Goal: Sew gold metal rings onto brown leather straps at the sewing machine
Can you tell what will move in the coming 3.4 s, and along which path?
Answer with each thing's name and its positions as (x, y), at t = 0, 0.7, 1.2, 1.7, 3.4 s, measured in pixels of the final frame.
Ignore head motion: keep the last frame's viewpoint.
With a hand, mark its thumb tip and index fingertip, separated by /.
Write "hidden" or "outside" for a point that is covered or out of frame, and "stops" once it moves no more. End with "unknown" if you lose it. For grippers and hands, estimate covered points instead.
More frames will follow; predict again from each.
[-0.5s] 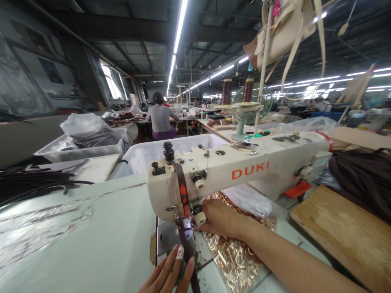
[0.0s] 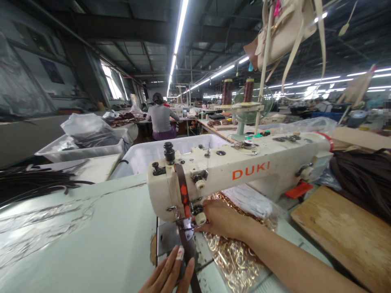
brown leather strap: (186, 251) (186, 253) (187, 253) (187, 251) (180, 226)

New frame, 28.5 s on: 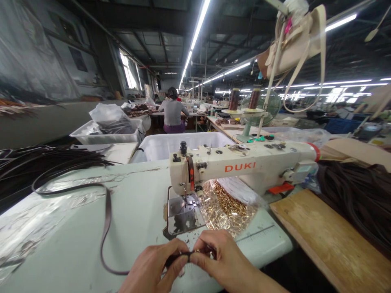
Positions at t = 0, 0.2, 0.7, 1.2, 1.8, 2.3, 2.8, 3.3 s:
brown leather strap: (108, 203) (114, 195) (115, 188) (131, 179) (131, 174) (129, 176) stops
gold metal ring clasp: (190, 256) (188, 235) hidden hidden (188, 216) (186, 216) (186, 213) (185, 212)
left hand: (187, 251)/(187, 262) (184, 235)/(186, 243) (180, 212)/(180, 214) (180, 219)/(187, 218) (182, 208)/(188, 206) stops
right hand: (191, 257)/(198, 260) (190, 236)/(195, 243) (191, 218)/(188, 217) unknown

